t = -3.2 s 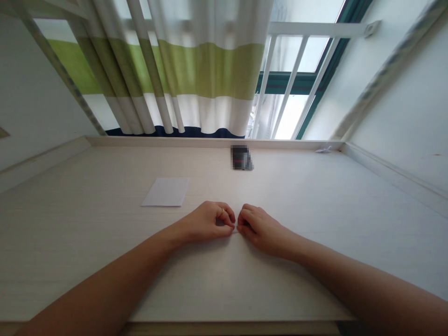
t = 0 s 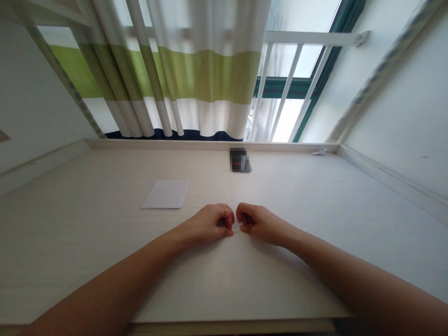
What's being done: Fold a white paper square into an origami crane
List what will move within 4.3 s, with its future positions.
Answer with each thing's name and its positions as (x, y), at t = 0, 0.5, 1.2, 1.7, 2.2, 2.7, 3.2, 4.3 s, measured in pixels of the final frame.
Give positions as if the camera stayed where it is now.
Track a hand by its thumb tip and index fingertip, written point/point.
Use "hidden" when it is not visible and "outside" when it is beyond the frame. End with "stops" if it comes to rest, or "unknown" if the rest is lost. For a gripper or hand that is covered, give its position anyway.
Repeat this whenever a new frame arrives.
left hand: (231, 232)/(230, 232) (230, 232)/(230, 230) (228, 232)/(232, 232) (233, 224)/(239, 226) (239, 231)/(244, 231) (235, 227)/(241, 229) (234, 226)/(234, 231) (234, 227)/(233, 235)
right hand: (246, 228)/(242, 224) (237, 229)/(242, 223) (247, 229)/(245, 224) (243, 235)/(250, 234) (249, 233)/(240, 227) (243, 229)/(240, 235) (242, 228)/(238, 233) (237, 222)/(239, 227)

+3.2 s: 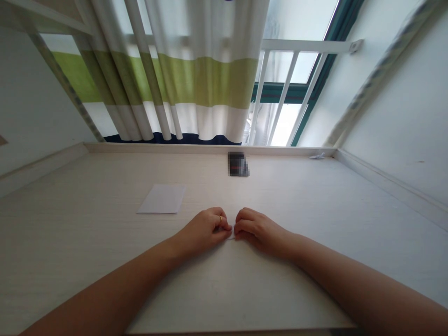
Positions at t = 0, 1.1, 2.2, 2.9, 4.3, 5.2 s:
right hand: (238, 234)/(235, 238) (234, 228)/(235, 232) (240, 226)/(240, 230) (238, 227)/(239, 229) stops

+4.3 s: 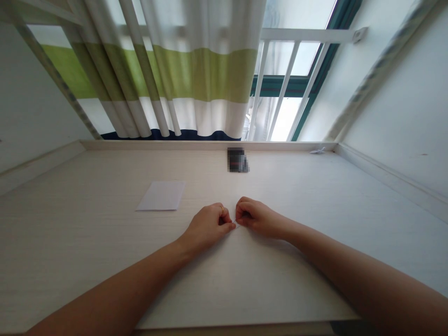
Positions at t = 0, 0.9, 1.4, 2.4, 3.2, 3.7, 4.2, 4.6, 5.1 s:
left hand: (235, 223)/(227, 225) (232, 225)/(229, 226) (229, 223)/(229, 224) (227, 228)/(229, 224) (226, 230)/(229, 227) (231, 228)/(228, 226) (231, 229)/(228, 225) (232, 228)/(229, 227) (231, 223)/(228, 226)

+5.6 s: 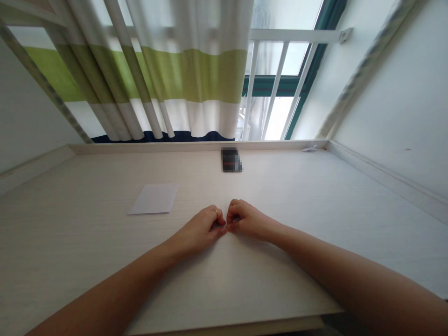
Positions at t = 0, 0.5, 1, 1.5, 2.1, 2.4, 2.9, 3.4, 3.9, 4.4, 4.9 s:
partly folded white paper crane: (227, 227) (228, 225) (231, 224) (232, 221) (225, 233) (231, 232) (227, 211) (229, 214) (230, 216) (228, 214) (226, 214)
left hand: (226, 226)/(221, 226) (225, 227)/(224, 235) (227, 228)/(222, 236) (227, 227)/(222, 227) (232, 221)/(230, 220) (233, 219)/(235, 214) (228, 212)/(231, 201) (231, 217)/(232, 206) (232, 220)/(232, 211) (231, 213)/(233, 209) (230, 211)/(226, 217)
right hand: (231, 225)/(228, 228) (233, 226)/(231, 225) (238, 224)/(232, 222) (239, 223)/(234, 217) (235, 219)/(231, 217) (234, 211)/(234, 204) (234, 207)/(233, 204) (233, 213)/(234, 213) (233, 215)/(238, 217) (231, 214)/(234, 216) (232, 215)/(233, 219)

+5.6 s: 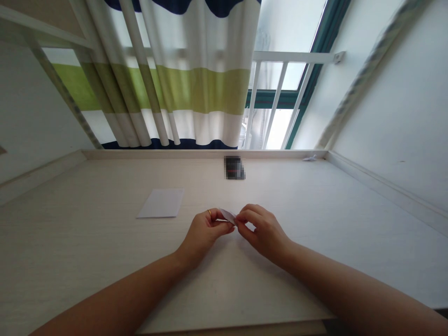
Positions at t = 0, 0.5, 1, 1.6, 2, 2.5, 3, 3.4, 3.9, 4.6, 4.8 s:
left hand: (235, 225)/(235, 221) (234, 220)/(233, 215) (233, 221)/(233, 222) (234, 214)/(229, 210) (231, 212)/(226, 210) (229, 212)/(226, 210) (231, 212)/(221, 205) (230, 215)/(217, 209) (231, 216)/(226, 214) (228, 212)/(230, 208) (226, 214)/(230, 208)
right hand: (239, 221)/(237, 226) (235, 224)/(232, 225) (235, 220)/(235, 224) (235, 212)/(234, 216) (236, 211)/(235, 215) (232, 214)/(231, 218) (233, 216)/(235, 218) (230, 217)/(233, 220) (233, 216)/(236, 212) (235, 223)/(230, 215) (236, 229)/(232, 216)

